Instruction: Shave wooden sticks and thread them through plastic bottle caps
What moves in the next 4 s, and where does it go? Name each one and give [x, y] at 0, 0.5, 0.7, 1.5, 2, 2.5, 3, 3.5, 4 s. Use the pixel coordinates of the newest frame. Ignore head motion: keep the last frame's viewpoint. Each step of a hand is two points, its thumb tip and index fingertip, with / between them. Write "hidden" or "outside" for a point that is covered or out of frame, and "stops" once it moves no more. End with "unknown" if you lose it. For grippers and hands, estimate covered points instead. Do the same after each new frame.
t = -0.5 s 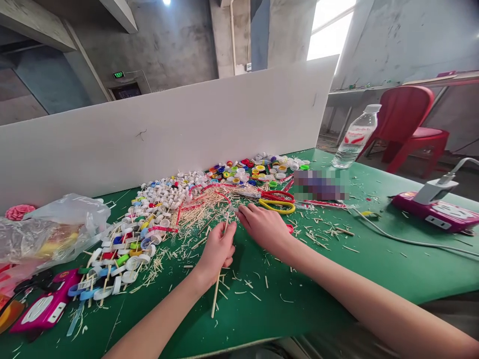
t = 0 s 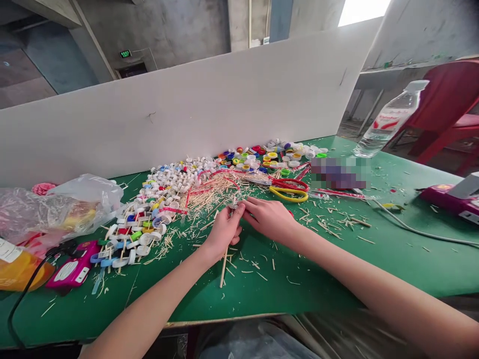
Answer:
red utility knife: [239, 204] [237, 203] [237, 204] [238, 205] [245, 206] [246, 194] [238, 206] [244, 197] [238, 207]
right hand: [242, 210]/[243, 210] [243, 208]/[239, 205] [243, 208]/[241, 206] [245, 212]/[247, 210] [259, 212]/[254, 210] [246, 201]/[251, 202] [243, 210]/[241, 207] [246, 202]/[254, 203] [243, 213]/[242, 212]

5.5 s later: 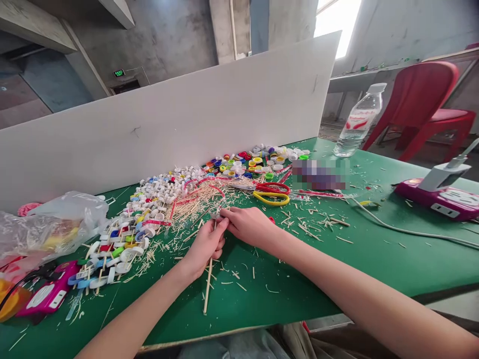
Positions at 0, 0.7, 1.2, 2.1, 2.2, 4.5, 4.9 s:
thin wooden stick: [210, 264] [210, 265] [211, 266] [209, 267] [206, 267] hidden [246, 208]
red utility knife: [220, 217] [219, 217] [219, 218] [217, 217] [218, 216] [244, 207] [253, 204]
right hand: [223, 221]/[225, 220] [224, 220]/[224, 219] [225, 221]/[225, 219] [220, 220]/[220, 218] [220, 219]/[224, 217] [252, 210]/[253, 207] [256, 206]/[263, 207]

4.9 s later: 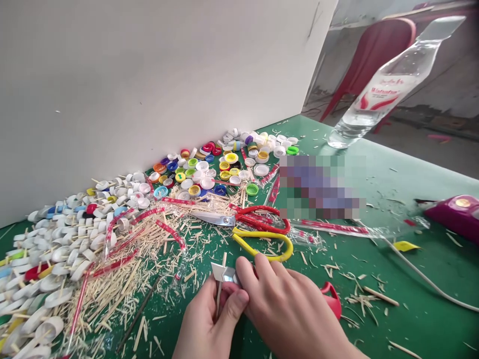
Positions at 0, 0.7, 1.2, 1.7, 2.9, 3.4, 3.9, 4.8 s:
thin wooden stick: [219, 297] [220, 291] [220, 292] [220, 289] hidden hidden [214, 279] [221, 290]
red utility knife: [231, 275] [233, 271] [235, 267] [233, 268] [268, 225] [270, 229] [260, 234] [233, 272]
left hand: [243, 282]/[242, 293] [243, 276]/[241, 299] [241, 268]/[245, 290] [242, 271]/[240, 299] unknown
right hand: [236, 278]/[249, 283] [240, 273]/[252, 275] [253, 271]/[250, 272] [248, 272]/[252, 276] [266, 229]/[286, 243] [268, 238]/[286, 240] [260, 245]/[275, 243] [251, 274]/[251, 278]

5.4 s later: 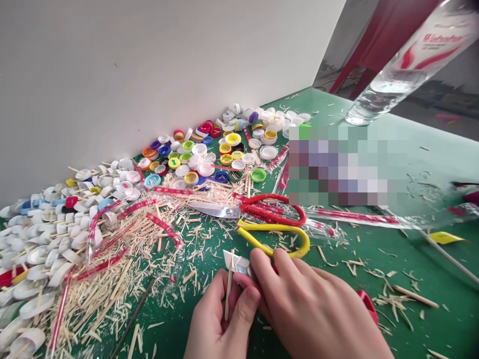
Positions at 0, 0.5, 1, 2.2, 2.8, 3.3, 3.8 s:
thin wooden stick: [228, 295] [229, 289] [228, 291] hidden hidden [226, 297] [225, 285]
red utility knife: [243, 265] [245, 263] [247, 264] [237, 274] [241, 264] [239, 263] [250, 244]
left hand: [254, 277]/[251, 300] [259, 270]/[259, 295] [264, 279]/[244, 310] unknown
right hand: [261, 274]/[262, 273] [268, 273]/[269, 277] [267, 266]/[277, 273] [240, 279]/[254, 277] [256, 268]/[258, 269] [255, 268]/[261, 274] [251, 249]/[268, 250]

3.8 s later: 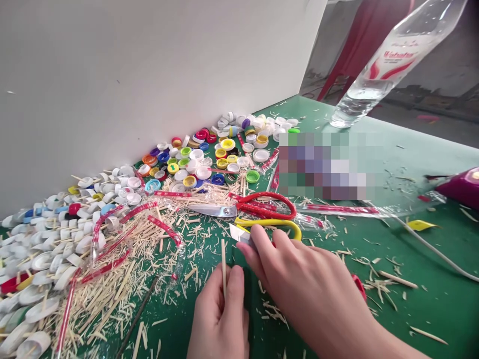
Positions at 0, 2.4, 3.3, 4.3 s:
thin wooden stick: [225, 277] hidden [225, 282] [221, 287]
red utility knife: [246, 238] [233, 270] [254, 227] [232, 264]
right hand: [248, 242]/[264, 244] [254, 269]/[252, 275] [253, 235]/[271, 243] [262, 269]/[256, 276]

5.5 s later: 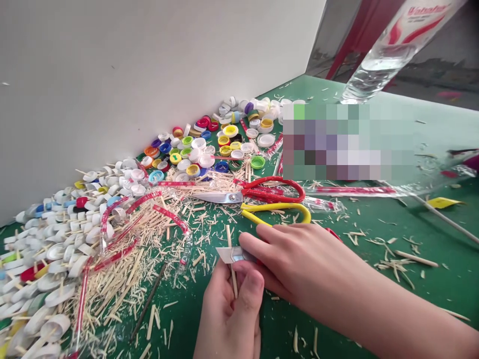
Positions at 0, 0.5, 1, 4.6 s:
red utility knife: [238, 254] [238, 244] [237, 256] [241, 252]
left hand: [262, 257]/[257, 266] [257, 251]/[258, 277] unknown
right hand: [243, 261]/[259, 258] [249, 249]/[260, 252] [246, 255]/[259, 256] [267, 250]/[259, 255]

